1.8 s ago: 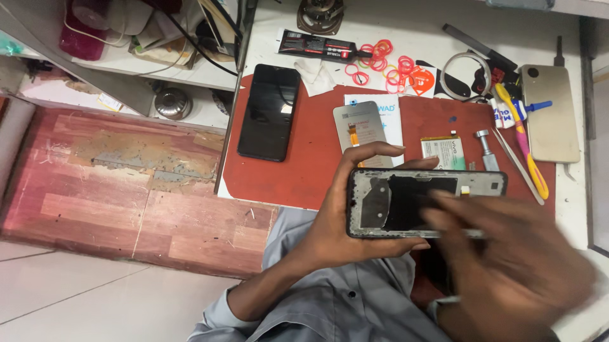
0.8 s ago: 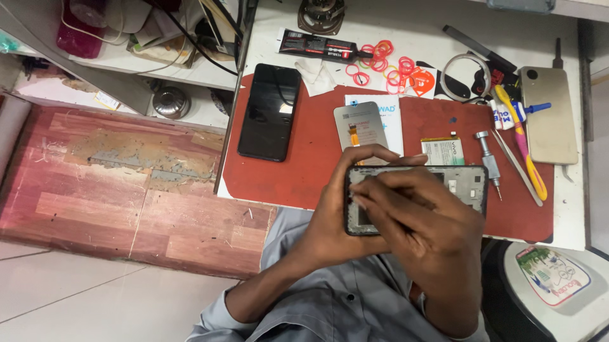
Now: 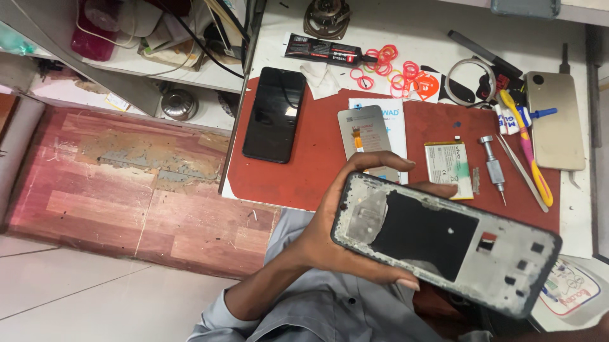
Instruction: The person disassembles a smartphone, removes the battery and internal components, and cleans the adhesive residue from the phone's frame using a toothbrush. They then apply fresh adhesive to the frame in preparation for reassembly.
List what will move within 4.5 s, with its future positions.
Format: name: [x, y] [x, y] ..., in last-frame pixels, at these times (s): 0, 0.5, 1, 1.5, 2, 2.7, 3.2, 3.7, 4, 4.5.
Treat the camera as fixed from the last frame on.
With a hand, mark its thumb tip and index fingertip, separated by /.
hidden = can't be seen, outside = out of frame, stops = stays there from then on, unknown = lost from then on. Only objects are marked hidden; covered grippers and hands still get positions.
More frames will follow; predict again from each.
gray phone frame with black center patch: [442, 243] [407, 235] [398, 229] [380, 217] [379, 212] [372, 215] [378, 223] [362, 213] [366, 208] [371, 210]
yellow and pink toothbrush: [527, 144] [527, 144] [536, 134] [538, 134] [585, 159] [446, 176] [470, 184] [507, 188] [436, 176] [425, 181]
left hand: [406, 291]/[396, 179] [391, 285]/[386, 178] [391, 230]/[398, 148] [360, 172]/[416, 189] [348, 161]/[397, 128] [345, 171]/[387, 135] [349, 177]/[393, 139] [321, 157]/[378, 128] [315, 157]/[381, 127] [310, 152]/[390, 132]
right hand: [471, 190]/[475, 180] outside/[608, 197] [547, 193]/[563, 195] [559, 171]/[571, 167] [576, 179]/[580, 169] [476, 185]/[474, 176] [504, 193]/[499, 192] [529, 207]/[512, 203] [450, 194]/[460, 170] [449, 204]/[449, 179]

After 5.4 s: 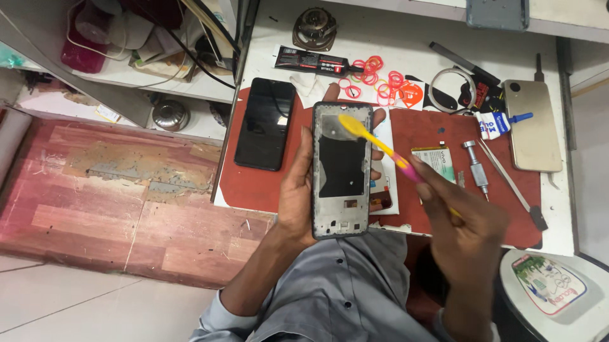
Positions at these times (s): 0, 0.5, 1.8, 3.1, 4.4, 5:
gray phone frame with black center patch: [342, 170] [322, 161] [296, 148] [349, 180] [351, 197] [342, 192]
yellow and pink toothbrush: [404, 166] [420, 193] [462, 180] [412, 180] [419, 179] [387, 256]
left hand: [301, 130]/[359, 129] [271, 124]/[304, 88] [224, 130]/[253, 78] [314, 180]/[341, 122] [306, 151]/[376, 148] [296, 143]/[346, 111]
right hand: [423, 191]/[428, 166] [437, 209]/[440, 186] [474, 203]/[477, 183] [415, 196]/[431, 176] [429, 192]/[441, 176] [408, 266]/[400, 236]

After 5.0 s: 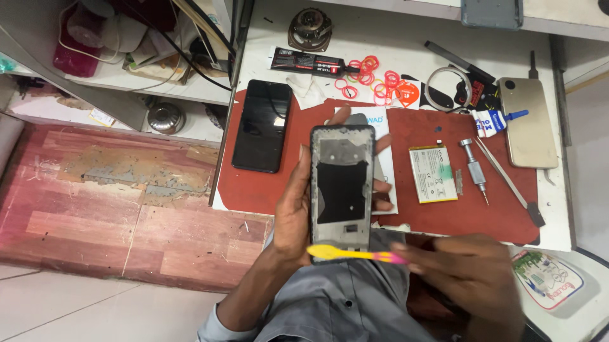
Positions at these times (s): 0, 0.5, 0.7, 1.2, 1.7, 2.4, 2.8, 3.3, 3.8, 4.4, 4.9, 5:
gray phone frame with black center patch: [342, 194] [315, 162] [311, 164] [306, 153] [293, 151] [258, 180] [279, 171] [314, 161] [320, 181] stops
yellow and pink toothbrush: [387, 257] [371, 245] [437, 227] [393, 222] [403, 226] [452, 131] [459, 148] stops
silver display panel with orange flex cable: [377, 171] [377, 171] [377, 171] [377, 171] [377, 171] [377, 171] [356, 120] [370, 129] [384, 138] [385, 145] stops
white card with blue lettering: [383, 157] [383, 157] [383, 157] [383, 157] [383, 157] [383, 157] [383, 157] [383, 157] [381, 166] [397, 147] stops
left hand: [294, 146]/[345, 113] [259, 120]/[304, 79] [255, 120]/[296, 82] [246, 113]/[286, 69] [232, 110]/[270, 67] [212, 142]/[252, 107] [248, 131]/[269, 108] [328, 137]/[304, 94] [328, 145]/[329, 117] [348, 152]/[347, 127] [381, 174]/[383, 160] [388, 213]/[393, 195]
right hand: [409, 267]/[400, 238] [393, 262]/[385, 232] [454, 244]/[449, 233] [403, 235]/[405, 211] [423, 233]/[422, 209] [445, 153]/[468, 132] [338, 187]/[385, 130] [355, 180]/[395, 141] [386, 173]/[402, 152] [388, 182]/[393, 171] [389, 181]/[390, 167] [392, 181]/[391, 164]

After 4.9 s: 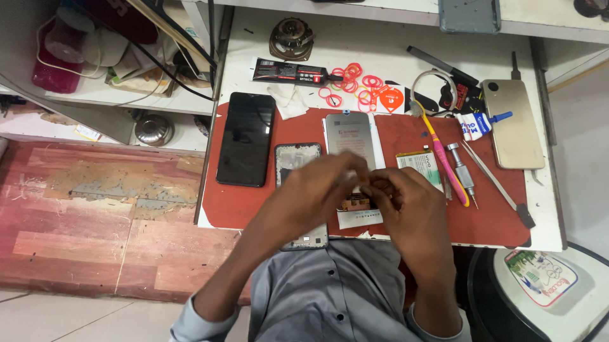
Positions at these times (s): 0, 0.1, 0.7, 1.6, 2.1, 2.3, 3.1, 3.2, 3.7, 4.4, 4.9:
small blue tape strip: hidden hidden hidden [342, 187] [342, 186] [388, 167] [544, 105] [596, 78] [604, 39] hidden hidden
left hand: [359, 184]/[360, 170] [366, 223]/[371, 205] [337, 185]/[344, 170] [353, 216]/[349, 173] [348, 223]/[337, 159] [347, 224]/[336, 160] [359, 223]/[339, 162] [360, 223]/[341, 163] [362, 224]/[345, 162] [360, 223]/[345, 161] [363, 229]/[360, 184]
right hand: [369, 189]/[370, 175] [372, 189]/[371, 172] [363, 189]/[366, 179] [364, 186]/[367, 180] [352, 189]/[363, 173] [355, 186]/[357, 162] [570, 126]/[594, 111] [604, 105]/outside outside [605, 46]/outside [424, 227]/[428, 216]

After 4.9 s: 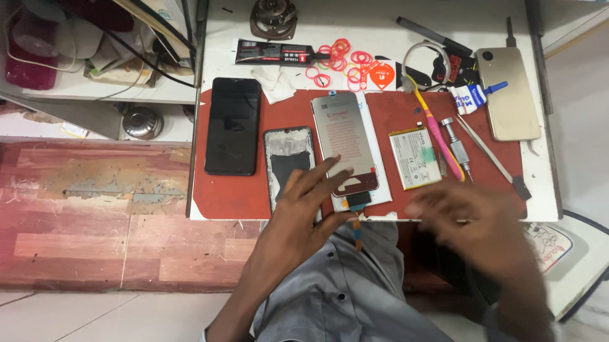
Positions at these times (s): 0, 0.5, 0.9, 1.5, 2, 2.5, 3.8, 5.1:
left hand: [353, 219]/[348, 172] [350, 224]/[351, 207] [349, 225]/[350, 215] [340, 223]/[343, 212] [304, 214]/[298, 205] [225, 260]/[228, 248] [341, 202]/[338, 166] [338, 202]/[337, 169]
right hand: [417, 212]/[420, 200] [363, 234]/[361, 220] [359, 233]/[355, 219] [357, 232]/[355, 221] [366, 228]/[359, 218] [361, 218]/[357, 203] [351, 189]/[354, 177] [351, 177]/[352, 169]

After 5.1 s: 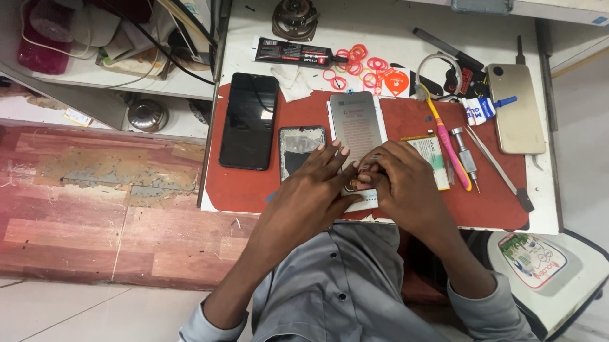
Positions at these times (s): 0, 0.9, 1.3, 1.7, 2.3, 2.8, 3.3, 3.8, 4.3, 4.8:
small blue sticker tab: [349, 91] hidden hidden hidden hidden [349, 91] [351, 94] [434, 73] [523, 51] outside
left hand: [352, 198]/[353, 165] [358, 210]/[354, 184] [349, 209]/[354, 188] [349, 207]/[350, 187] [352, 204]/[358, 173] [349, 206]/[358, 185] [351, 209]/[360, 187] [351, 209]/[358, 187] [351, 206]/[361, 185] [353, 204]/[361, 184]
right hand: [366, 174]/[368, 166] [355, 178]/[379, 146] [367, 164]/[372, 147] [361, 178]/[375, 152] [372, 172]/[378, 150] [356, 95]/[350, 85] [357, 97]/[356, 88] [353, 94]/[359, 87] [505, 33]/[506, 33] outside

